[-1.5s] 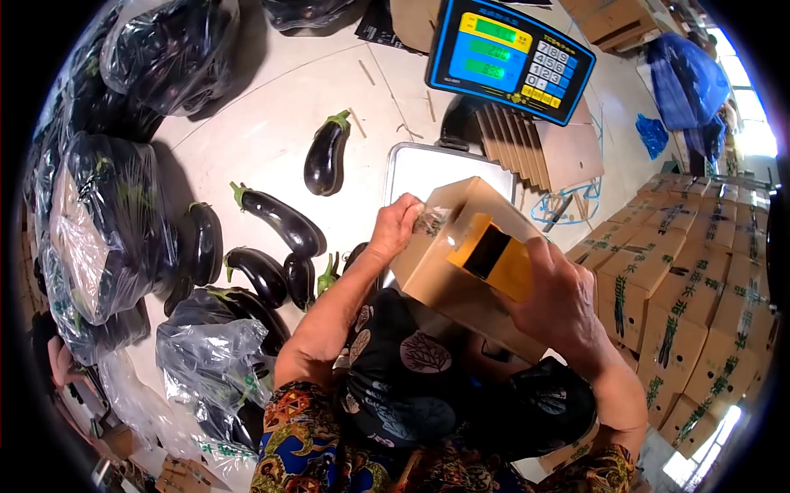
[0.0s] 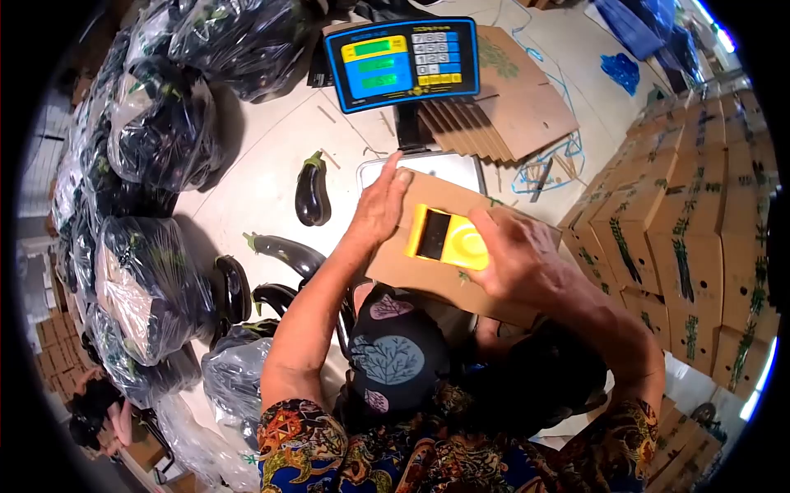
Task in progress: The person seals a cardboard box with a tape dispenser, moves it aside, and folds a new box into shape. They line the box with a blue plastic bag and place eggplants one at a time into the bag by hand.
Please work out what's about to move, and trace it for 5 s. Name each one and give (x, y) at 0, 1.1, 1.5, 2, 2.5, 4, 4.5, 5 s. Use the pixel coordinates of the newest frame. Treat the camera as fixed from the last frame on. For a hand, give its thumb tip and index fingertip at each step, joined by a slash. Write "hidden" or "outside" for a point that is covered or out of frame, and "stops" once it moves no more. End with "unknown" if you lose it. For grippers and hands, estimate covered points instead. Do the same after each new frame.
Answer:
packed cardboard box with green print: (451, 246) (516, 257) (522, 254) (515, 253) (508, 252) (695, 373) hidden hidden
yellow tape dispenser: (449, 238) (548, 282) (542, 298) (533, 278) (527, 283) stops
left hand: (404, 171)/(400, 157) (408, 172)/(402, 176) (408, 171)/(399, 175) (399, 172)/(398, 176) (354, 175)/(366, 170) (603, 256)/(586, 235) unknown
right hand: (479, 266)/(478, 219) (549, 304)/(565, 273) (542, 314)/(553, 295) (517, 265)/(520, 265) (562, 247)/(552, 224) (691, 446)/(707, 401) unknown

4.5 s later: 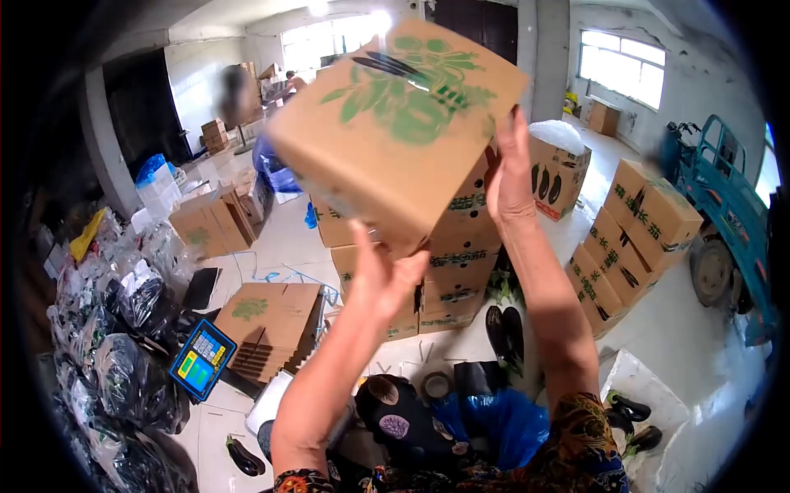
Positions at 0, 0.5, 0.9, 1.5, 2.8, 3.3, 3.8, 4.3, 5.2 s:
packed cardboard box with green print: (395, 133) (411, 122) (468, 116) (469, 113) hidden hidden hidden hidden hidden
stack of flattened cardboard boxes: (265, 327) (265, 327) (265, 327) (265, 327) (248, 317) (255, 285) (293, 273) (304, 268) (288, 281)
empty folding cardboard box: hidden hidden hidden hidden hidden hidden hidden (288, 278) (223, 360)
left hand: (369, 219)/(405, 228) (391, 181)/(346, 150) (438, 155)/(404, 114) (437, 156)/(415, 128) (259, 353)/(245, 356) (266, 297)/(255, 291) (308, 285)/(301, 277) (301, 289)/(298, 288) (179, 387)/(177, 380)
right hand: (511, 120)/(499, 105) (460, 177)/(486, 142) (519, 141)/(516, 145) (507, 160)/(519, 152) (292, 333)/(279, 321) (295, 313)/(292, 295) (320, 301)/(326, 280) (323, 300)/(315, 289) (300, 323)/(288, 290)

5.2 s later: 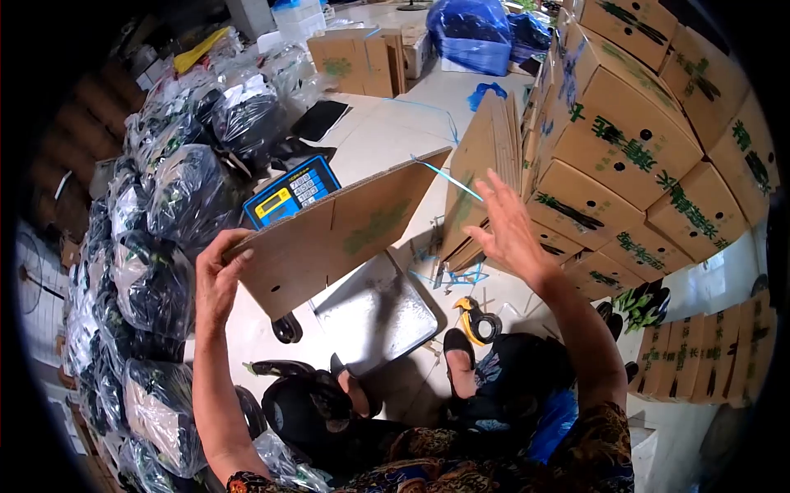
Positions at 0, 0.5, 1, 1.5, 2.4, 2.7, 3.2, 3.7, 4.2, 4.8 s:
empty folding cardboard box: (339, 232) (340, 253) (370, 241) (366, 264) (363, 284) (352, 285) (333, 293) (327, 298) (355, 310) (325, 336)
blue plastic strap: (451, 179) (455, 188) (470, 173) (469, 200) (461, 271) (429, 267) (425, 159) stops
left hand: (250, 252)/(252, 239) (251, 280)/(257, 261) (270, 288)/(276, 269) (264, 291)/(272, 269) (350, 288)/(355, 276) (340, 289)/(352, 275) (340, 296)/(352, 285) (269, 250)/(247, 241) (275, 260)/(265, 232) (286, 311)/(279, 266)
right hand: (472, 228)/(482, 179) (463, 191)/(479, 180) (478, 141)/(471, 158) (472, 174)/(485, 171) (405, 256)/(416, 267) (382, 224)/(385, 243) (408, 301)/(402, 277) (388, 365)/(395, 337) (406, 322)/(414, 314) (356, 306)/(340, 286)

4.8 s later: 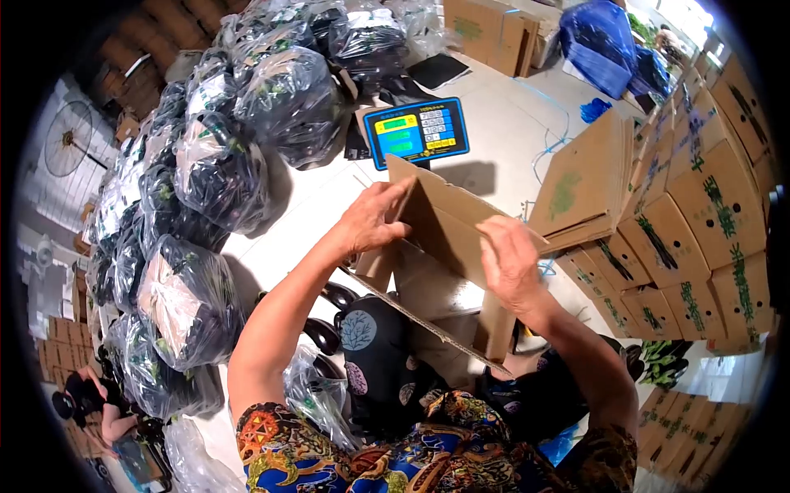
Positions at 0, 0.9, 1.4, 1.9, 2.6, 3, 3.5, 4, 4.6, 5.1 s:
yellow tape dispenser: (537, 309) (537, 309) (537, 309) (537, 309) (537, 309) (537, 309) (537, 309) (533, 308) (632, 275) (548, 193)
empty folding cardboard box: (438, 265) (437, 260) (436, 263) (453, 269) (455, 254) (455, 253) (454, 260) (452, 265) (460, 259) (464, 258)
left hand: (399, 228)/(408, 181) (398, 202)/(383, 188) (374, 178)/(381, 177) (401, 202)/(404, 191) (386, 186)/(397, 183) (398, 189)/(398, 192) (403, 191)/(400, 194) (407, 190)/(404, 192) (407, 194)/(406, 195) (415, 197)/(412, 196)
right hand: (486, 246)/(486, 220) (477, 234)/(466, 214) (459, 292)/(479, 244) (501, 252)/(531, 231) (503, 229)/(530, 215) (502, 227)/(531, 212) (548, 286)/(552, 281) (520, 319)/(533, 317) (638, 295)/(627, 286) (546, 228)/(552, 191)

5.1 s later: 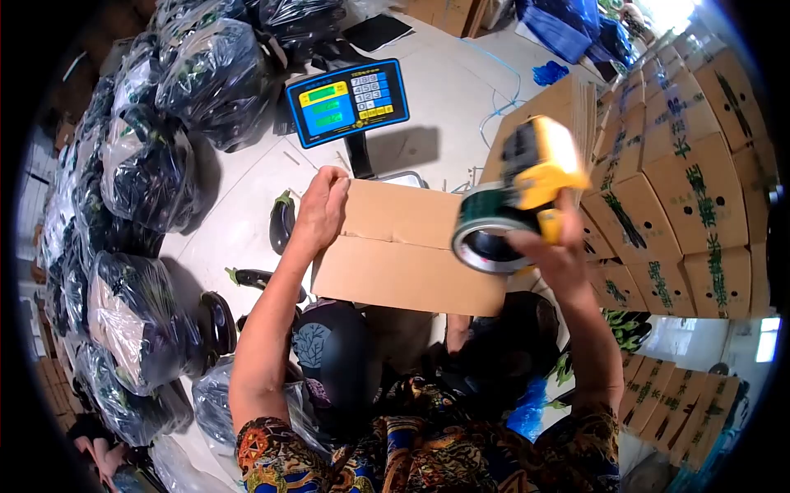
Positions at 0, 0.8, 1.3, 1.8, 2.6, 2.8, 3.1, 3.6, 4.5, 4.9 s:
yellow tape dispenser: (521, 197) (414, 217) (406, 218) (391, 224) (389, 224) (392, 223) (389, 225) (400, 232) (393, 230) (525, 279)
empty folding cardboard box: (407, 246) (375, 250) (369, 254) (369, 254) (393, 254) (393, 255) (398, 255) (376, 251) (398, 255) (420, 252)
left hand: (344, 182)/(341, 179) (335, 183)/(330, 174) (354, 204)/(372, 215) (321, 205)/(325, 215) (329, 225)/(331, 238) (330, 226)/(331, 234) (334, 233)/(329, 234) (322, 172)/(357, 173) (373, 176)/(355, 158) (368, 174)/(366, 159)
right hand: (511, 233)/(517, 178) (424, 254)/(429, 203) (418, 254)/(422, 209) (406, 257)/(424, 210) (397, 254)/(413, 207) (404, 253)/(411, 207) (404, 252)/(410, 207) (418, 258)/(421, 217) (408, 255)/(419, 222) (535, 307)/(552, 274)

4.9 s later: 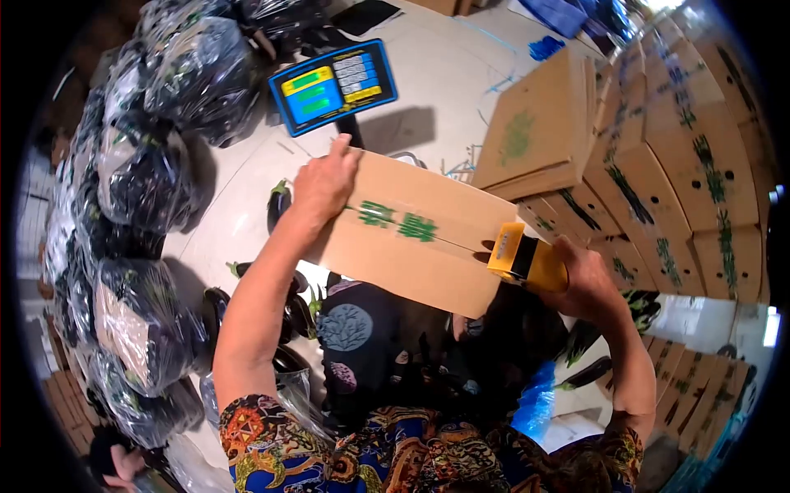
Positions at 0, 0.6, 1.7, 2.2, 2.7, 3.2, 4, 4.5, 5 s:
empty folding cardboard box: (413, 234) (411, 234) (411, 229) (373, 214) (440, 227) (423, 244) (412, 263) (401, 273) (387, 258)
left hand: (355, 157)/(353, 142) (355, 150)/(350, 137) (364, 143)/(352, 133) (293, 148)/(296, 156) (273, 192)/(278, 197) (371, 227)/(355, 207) (352, 247)/(361, 261) (334, 270)/(336, 277) (300, 245)/(293, 243)
right hand: (537, 288)/(554, 253) (523, 292)/(534, 259) (531, 211)/(524, 200) (461, 206)/(447, 213) (538, 193)/(522, 164) (449, 251)/(478, 197) (448, 233)/(445, 228) (470, 262)/(471, 259) (549, 344)/(554, 349)

